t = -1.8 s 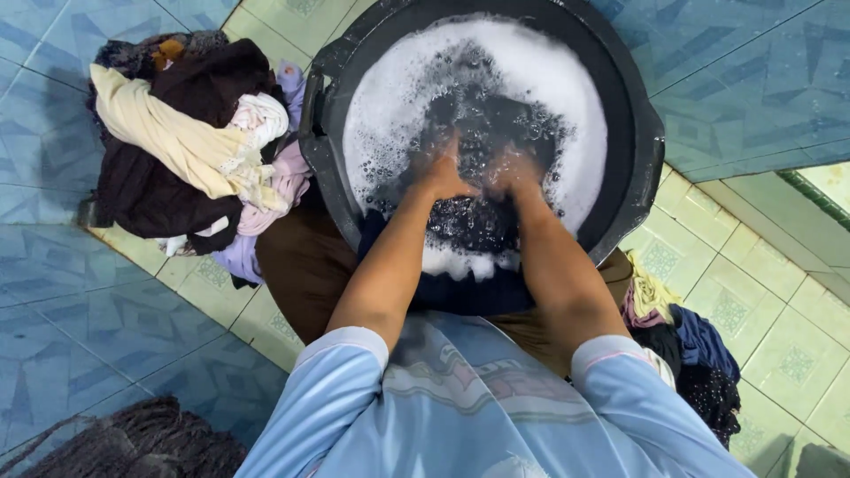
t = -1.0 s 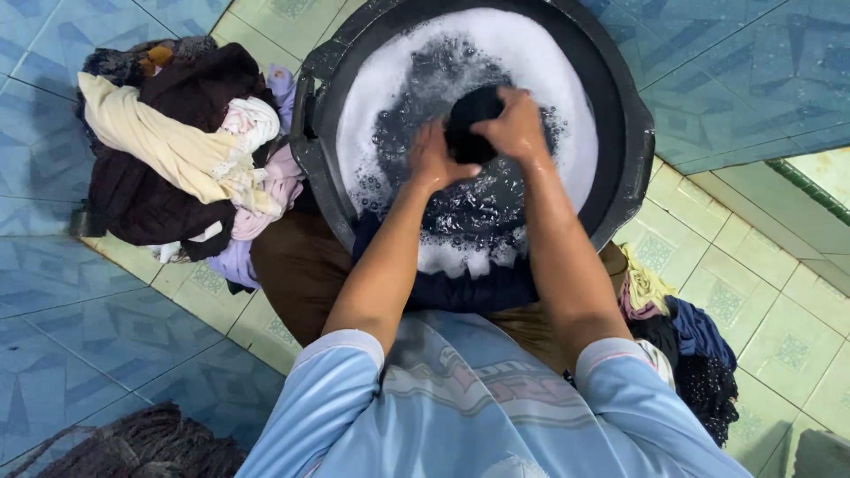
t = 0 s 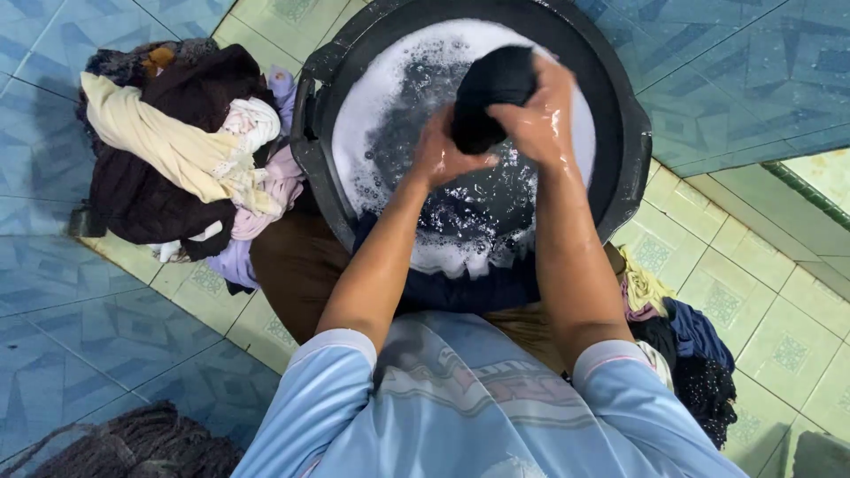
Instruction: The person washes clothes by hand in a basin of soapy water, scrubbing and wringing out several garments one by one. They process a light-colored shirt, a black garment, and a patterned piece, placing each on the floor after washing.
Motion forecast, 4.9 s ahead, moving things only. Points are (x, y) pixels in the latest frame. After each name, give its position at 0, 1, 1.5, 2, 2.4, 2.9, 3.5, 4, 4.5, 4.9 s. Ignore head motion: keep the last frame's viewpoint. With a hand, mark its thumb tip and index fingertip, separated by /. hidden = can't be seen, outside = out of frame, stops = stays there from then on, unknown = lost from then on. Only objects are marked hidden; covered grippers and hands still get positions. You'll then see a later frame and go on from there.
black garment: (491, 96) (490, 95) (463, 129) (480, 153) (462, 141) (452, 143) (459, 152) (503, 108) (479, 149) (514, 103)
left hand: (493, 160)/(465, 104) (482, 140)/(460, 82) (433, 106)/(452, 99) (428, 158)/(465, 92) (482, 121)/(475, 108) (455, 111)/(420, 109) (458, 179)/(438, 135) (505, 155)/(482, 105) (476, 191)/(454, 133) (507, 157)/(492, 89)
right hand: (492, 108)/(501, 76) (486, 123)/(491, 90) (524, 140)/(495, 110) (529, 159)/(452, 142) (461, 178)/(451, 160) (458, 163)/(472, 133) (484, 135)/(493, 126) (500, 115)/(529, 60) (490, 166)/(494, 143) (520, 112)/(514, 50)

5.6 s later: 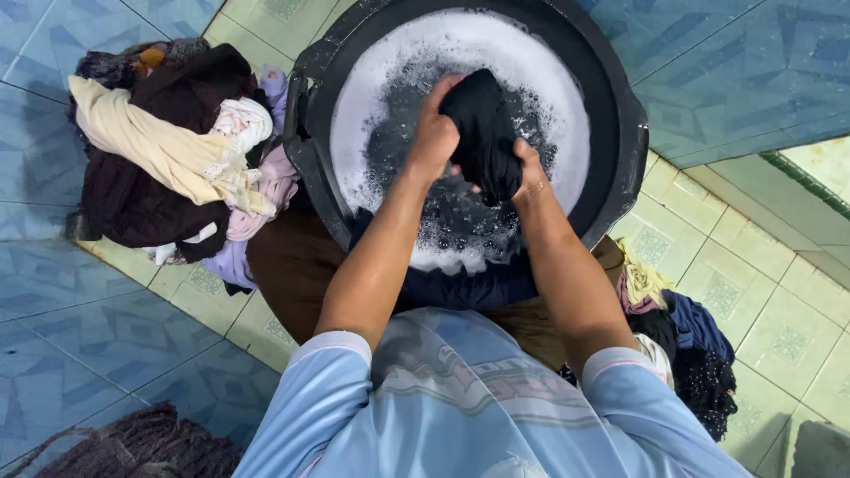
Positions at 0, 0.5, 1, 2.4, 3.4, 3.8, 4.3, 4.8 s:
black garment: (482, 133) (458, 141) (456, 145) (470, 122) (476, 117) (453, 130) (456, 115) (455, 141)
left hand: (453, 109)/(468, 84) (475, 114)/(470, 103) (457, 122)/(438, 122) (462, 175)/(456, 164) (456, 122)/(456, 142) (438, 104)/(453, 118) (449, 109)/(452, 126) (447, 138)/(439, 132)
right hand: (523, 140)/(471, 132) (457, 172)/(452, 149) (474, 147)/(479, 121) (453, 148)/(469, 130) (472, 152)/(473, 133) (410, 182)/(412, 172) (427, 139)/(430, 141) (473, 119)/(455, 127)

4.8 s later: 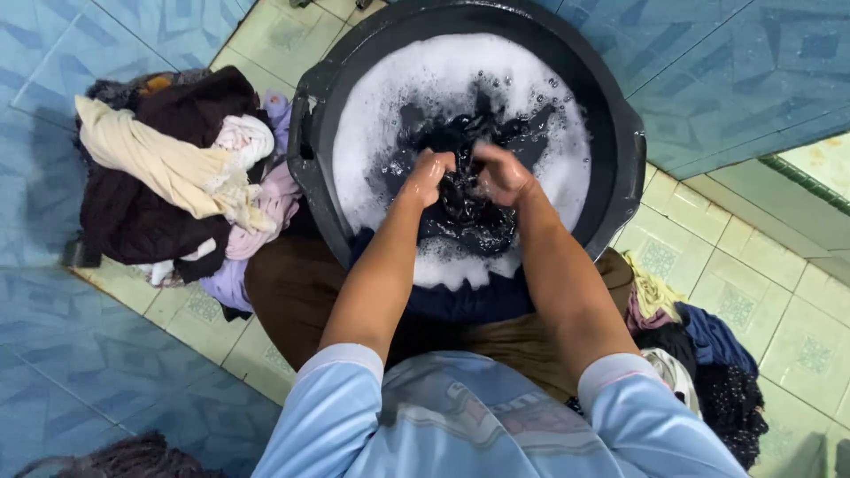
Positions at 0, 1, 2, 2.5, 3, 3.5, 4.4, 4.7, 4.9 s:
black garment: (462, 173) (453, 168) (442, 178) (447, 156) (486, 147) (470, 161) (490, 146) (454, 201) (466, 209)
left hand: (454, 170)/(446, 164) (453, 149)/(456, 152) (418, 115)/(440, 124) (443, 160)/(419, 162) (461, 140)/(443, 125) (483, 203)/(461, 168) (484, 193)/(479, 177) (455, 227)/(434, 188) (465, 239)/(456, 179)
right hand: (479, 152)/(461, 159) (463, 151)/(463, 159) (446, 182)/(439, 157) (487, 177)/(496, 158) (487, 153)/(495, 122) (478, 162)/(484, 134) (481, 159)/(500, 136) (462, 218)/(471, 199) (465, 230)/(466, 206)

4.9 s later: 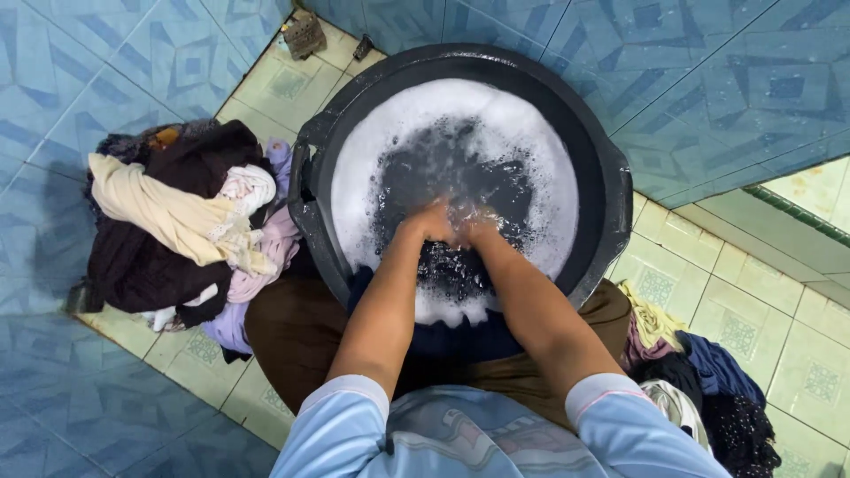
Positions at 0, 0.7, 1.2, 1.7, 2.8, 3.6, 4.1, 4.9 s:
black garment: (458, 219) (462, 199) (464, 210) (469, 175) (446, 203) (458, 174) (471, 190) (248, 214)
left hand: (458, 248)/(448, 190) (470, 236)/(448, 215) (470, 248)/(448, 181) (452, 185)/(460, 175) (449, 168)/(446, 170) (433, 148)/(430, 156) (470, 214)/(470, 180) (215, 284)/(165, 262)
right hand: (458, 238)/(458, 216) (467, 197)/(482, 174) (457, 215)/(463, 196) (495, 190)/(491, 144) (443, 221)/(457, 183) (478, 167)/(481, 145) (496, 160)/(484, 151) (269, 208)/(257, 190)

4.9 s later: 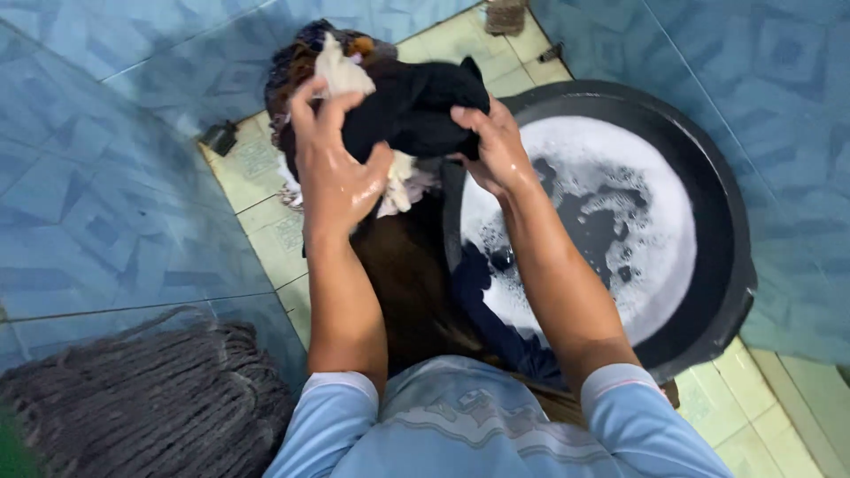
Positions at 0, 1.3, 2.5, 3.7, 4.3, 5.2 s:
black garment: (412, 109) (365, 41) stops
black, orange and white patterned garment: outside outside outside outside (749, 410) (566, 182)
left hand: (385, 149)/(362, 105) (493, 135)/(464, 74) (754, 406)/(789, 367) outside (744, 417)/(803, 379) (550, 135)/(529, 101)
right hand: (457, 112)/(448, 91) (446, 135)/(473, 76) (740, 366)/(821, 391) outside (691, 451)/(749, 453) (616, 200)/(647, 186)

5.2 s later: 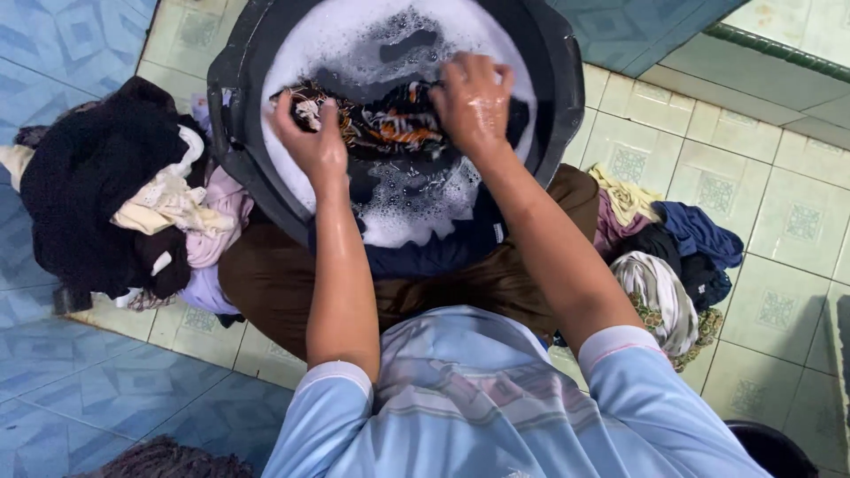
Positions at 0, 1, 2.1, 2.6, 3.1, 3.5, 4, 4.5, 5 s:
black, orange and white patterned garment: (392, 122) (406, 107) (381, 72) stops
bunch of mauve and pale yellow garments: (619, 210) (619, 210) (619, 210) (639, 209) (734, 145) (562, 121) (414, 129) (406, 134) (406, 147)
left hand: (332, 103)/(290, 92) (409, 169)/(396, 150) (633, 179)/(636, 141) (606, 211)/(617, 176) (680, 206)/(667, 127) (540, 146)/(552, 119) (410, 147)/(396, 98) (415, 181)/(413, 173) (498, 140)/(498, 67)
right hand: (432, 106)/(438, 74) (432, 149)/(429, 125) (650, 133)/(665, 126) (612, 199)/(618, 187) (716, 145)/(736, 126) (578, 132)/(598, 84) (432, 158)/(417, 130) (444, 169)/(443, 156) (512, 125)/(516, 76)

